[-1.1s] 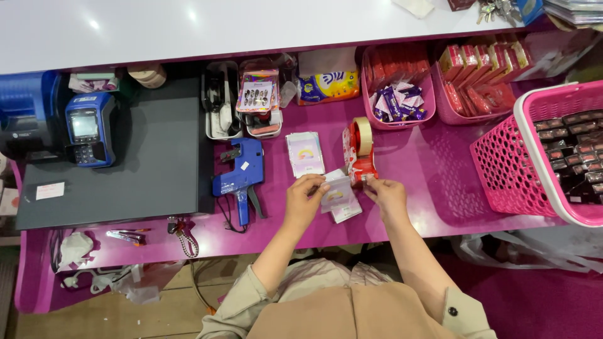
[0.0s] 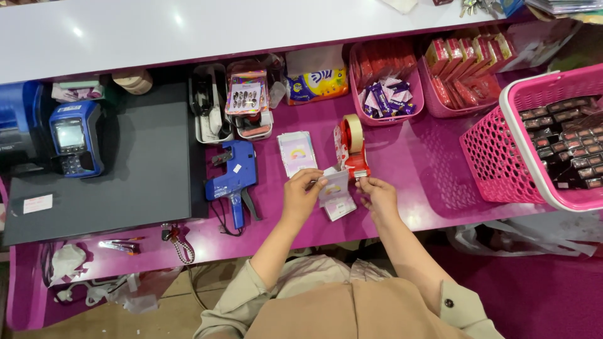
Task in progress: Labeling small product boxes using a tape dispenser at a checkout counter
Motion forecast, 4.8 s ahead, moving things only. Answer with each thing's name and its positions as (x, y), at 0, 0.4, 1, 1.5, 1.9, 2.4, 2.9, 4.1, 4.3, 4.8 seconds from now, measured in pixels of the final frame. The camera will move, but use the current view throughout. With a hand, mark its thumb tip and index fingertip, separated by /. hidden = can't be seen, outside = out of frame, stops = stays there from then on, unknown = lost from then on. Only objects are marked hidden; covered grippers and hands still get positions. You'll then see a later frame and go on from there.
small pastel product packet with a rainbow print: (333, 186) (331, 185) (331, 185) (328, 187) (324, 188) (324, 186) (324, 187) (324, 187) (323, 186) (320, 179)
left hand: (326, 180)/(324, 178) (324, 179)/(321, 178) (324, 179)/(322, 177) (320, 179)/(318, 178) (316, 182)/(313, 180) (316, 181)/(313, 179) (316, 181)/(314, 179) (317, 182)/(314, 180) (316, 180)/(313, 178) (306, 171)/(305, 171)
right hand: (361, 176)/(361, 179) (360, 175)/(360, 178) (360, 177)/(358, 178) (360, 171)/(359, 171) (360, 171)/(361, 172) (354, 174)/(358, 172) (354, 174)/(359, 172) (354, 174)/(358, 174) (355, 185)/(358, 184) (352, 196)/(352, 192)

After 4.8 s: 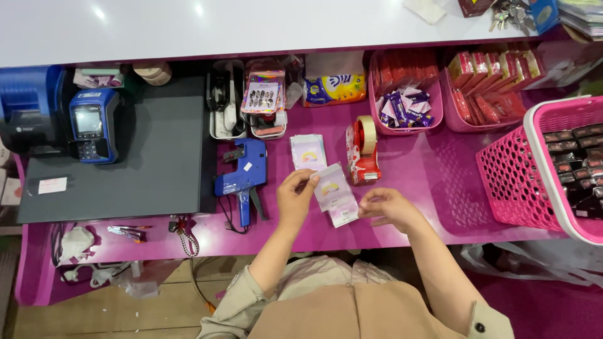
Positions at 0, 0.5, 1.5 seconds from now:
left hand: (318, 177)/(317, 177) (297, 169)/(298, 171) (322, 182)/(321, 170)
right hand: (361, 206)/(362, 202) (354, 186)/(354, 180) (338, 188)/(341, 175)

